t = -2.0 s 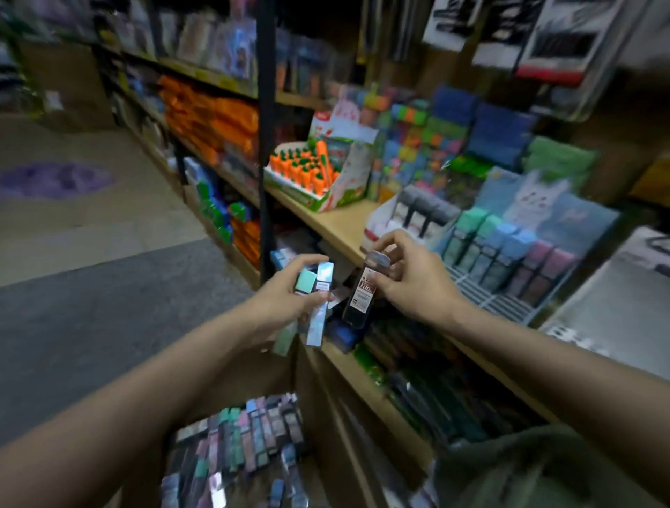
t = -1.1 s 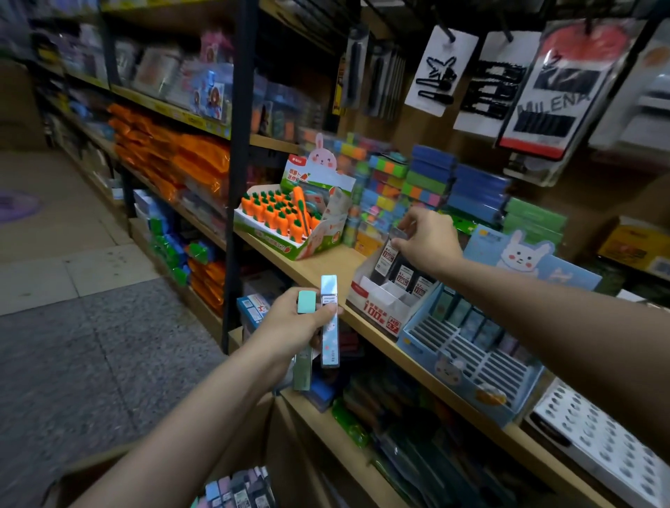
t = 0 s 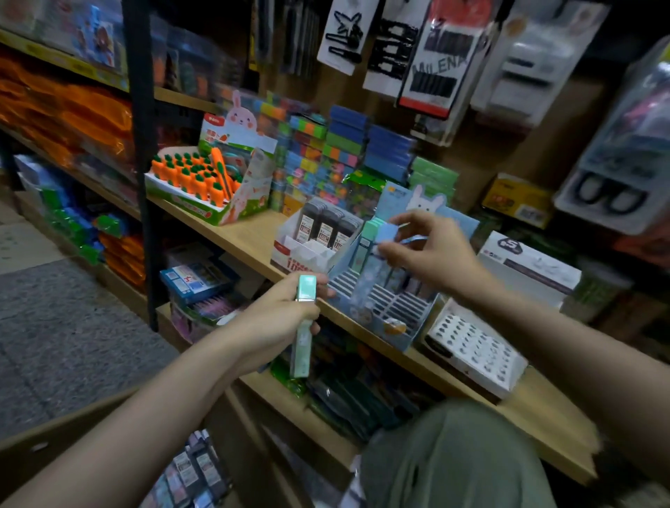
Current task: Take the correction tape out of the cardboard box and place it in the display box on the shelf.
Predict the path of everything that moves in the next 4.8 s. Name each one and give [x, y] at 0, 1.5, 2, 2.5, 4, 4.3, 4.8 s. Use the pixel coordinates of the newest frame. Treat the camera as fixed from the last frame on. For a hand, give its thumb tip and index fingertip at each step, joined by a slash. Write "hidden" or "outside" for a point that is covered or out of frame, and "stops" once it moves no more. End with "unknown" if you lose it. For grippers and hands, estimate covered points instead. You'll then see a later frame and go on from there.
slim mint green refill case: [304, 326] [313, 297] [381, 231] [377, 248] hidden hidden hidden
left hand: [315, 309]/[330, 281] [315, 296]/[328, 284] [313, 308]/[312, 282] [361, 313]/[356, 279] [245, 388]/[257, 364] outside outside
right hand: [377, 245]/[384, 225] [337, 266]/[337, 246] [391, 203]/[396, 190] [378, 221]/[382, 211] [310, 291]/[304, 275] [191, 487]/[187, 472] outside/[189, 494]

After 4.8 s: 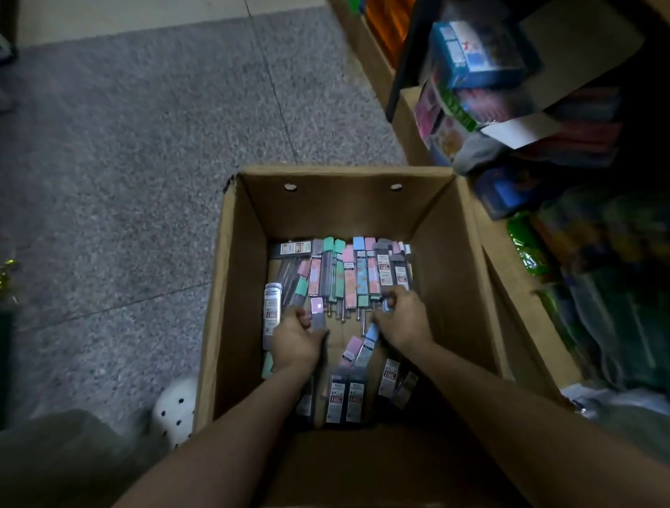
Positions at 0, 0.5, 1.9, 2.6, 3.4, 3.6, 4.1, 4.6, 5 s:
slim pink refill case: [317, 317] [318, 296] [627, 31] outside outside outside hidden hidden hidden
black refill case with white label: [401, 274] [397, 273] outside outside outside hidden hidden hidden hidden
left hand: [326, 328]/[310, 318] [326, 300]/[313, 289] [662, 14]/outside outside outside outside outside outside outside
right hand: [374, 311]/[382, 294] [379, 272]/[391, 260] unknown

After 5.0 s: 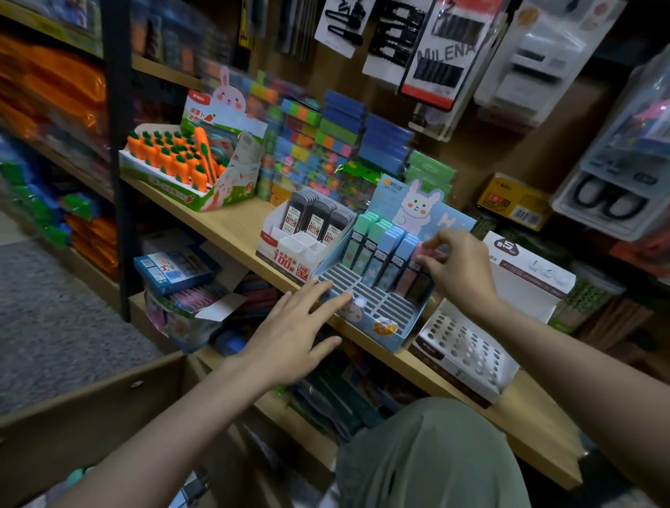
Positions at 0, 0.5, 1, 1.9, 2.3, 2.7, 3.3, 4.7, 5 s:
slim mint green refill case: hidden hidden hidden [79, 505] outside outside [134, 418] [229, 278] [240, 289]
black refill case with white label: hidden hidden hidden [171, 470] [156, 477] [159, 483] [174, 413] [299, 199] [293, 214]
left hand: [341, 334]/[351, 286] [327, 337]/[336, 313] outside outside outside outside [132, 428]/[125, 362] [228, 283]/[218, 225] [237, 294]/[228, 236]
right hand: [417, 256]/[422, 252] [380, 286]/[381, 270] [174, 481]/[168, 491] [156, 501]/[163, 471] [152, 489]/[154, 461] [152, 491]/[164, 454] [173, 423]/[185, 374] [304, 185]/[318, 172] [295, 205]/[309, 191]

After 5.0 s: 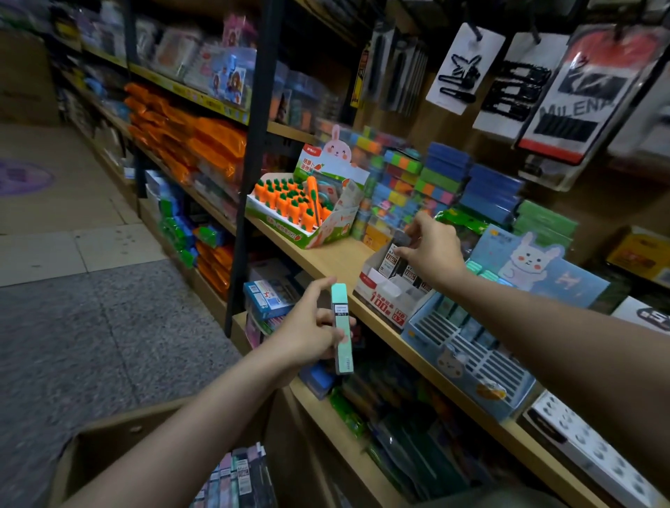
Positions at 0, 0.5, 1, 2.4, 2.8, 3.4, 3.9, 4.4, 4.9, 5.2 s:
slim mint green refill case: [342, 328] [354, 323] [461, 284] [455, 292] hidden hidden hidden hidden hidden hidden
left hand: [340, 333]/[336, 277] [351, 327]/[356, 305] [407, 352]/[404, 324] [467, 350]/[425, 288] [342, 407]/[339, 396] outside outside outside outside outside
right hand: [395, 250]/[410, 238] [388, 260]/[388, 255] [478, 262]/[495, 250] [463, 282]/[473, 263] [399, 355]/[392, 340] outside/[243, 494] outside outside outside/[240, 496] outside/[240, 490]

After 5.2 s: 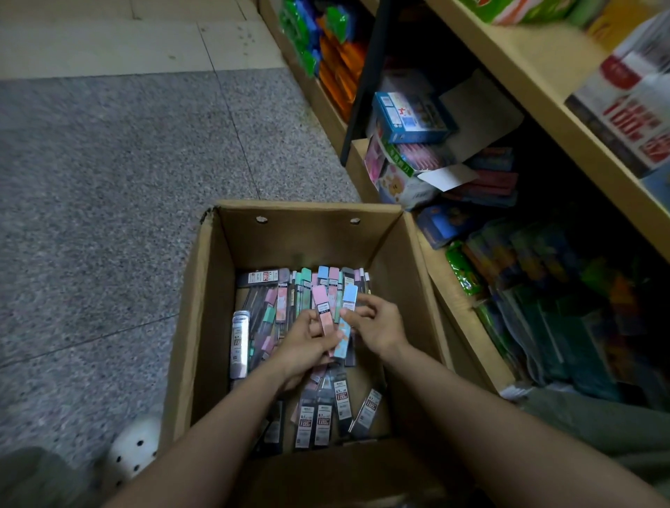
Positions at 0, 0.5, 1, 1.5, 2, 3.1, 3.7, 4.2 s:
slim pink refill case: [326, 317] [295, 312] [292, 316] [316, 275] [432, 172] [542, 87] [533, 105] [535, 112]
slim blue refill case: [345, 319] [313, 307] [309, 311] [331, 281] [466, 180] [601, 79] [586, 100] [588, 107]
black refill case with white label: [349, 290] [349, 291] [339, 302] [353, 289] [551, 203] outside outside outside
left hand: [340, 332]/[333, 320] [314, 322]/[310, 310] [311, 325]/[307, 315] [329, 298]/[329, 283] [452, 208]/[468, 182] [588, 114]/[606, 80] [573, 133]/[589, 97] [572, 140]/[590, 102]
right hand: [341, 312]/[347, 300] [342, 295]/[352, 288] [337, 303]/[348, 292] [353, 293]/[362, 254] [546, 191]/[608, 157] outside outside outside

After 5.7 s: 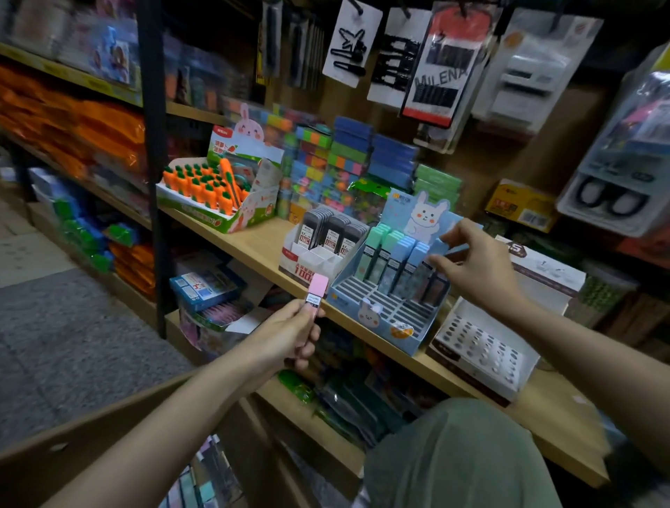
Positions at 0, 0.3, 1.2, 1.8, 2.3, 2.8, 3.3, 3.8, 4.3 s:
slim pink refill case: [309, 312] [302, 308] [309, 311] [355, 287] [445, 275] [446, 278] [441, 285] hidden hidden
slim blue refill case: [423, 272] [409, 274] [406, 276] [406, 275] [406, 274] [406, 274] [406, 274] hidden hidden
left hand: [314, 303]/[327, 315] [309, 302]/[318, 308] [313, 304]/[324, 309] [357, 284]/[366, 290] [407, 337]/[404, 313] [402, 338]/[403, 313] [403, 338]/[404, 312] [351, 280]/[349, 256] [324, 240]/[325, 204]
right hand: [429, 255]/[442, 244] [416, 261]/[426, 250] [413, 258]/[414, 247] [359, 261]/[356, 249] [447, 249]/[447, 242] [449, 255]/[449, 249] [445, 270]/[450, 267] [391, 242]/[382, 223] [325, 245]/[324, 214]

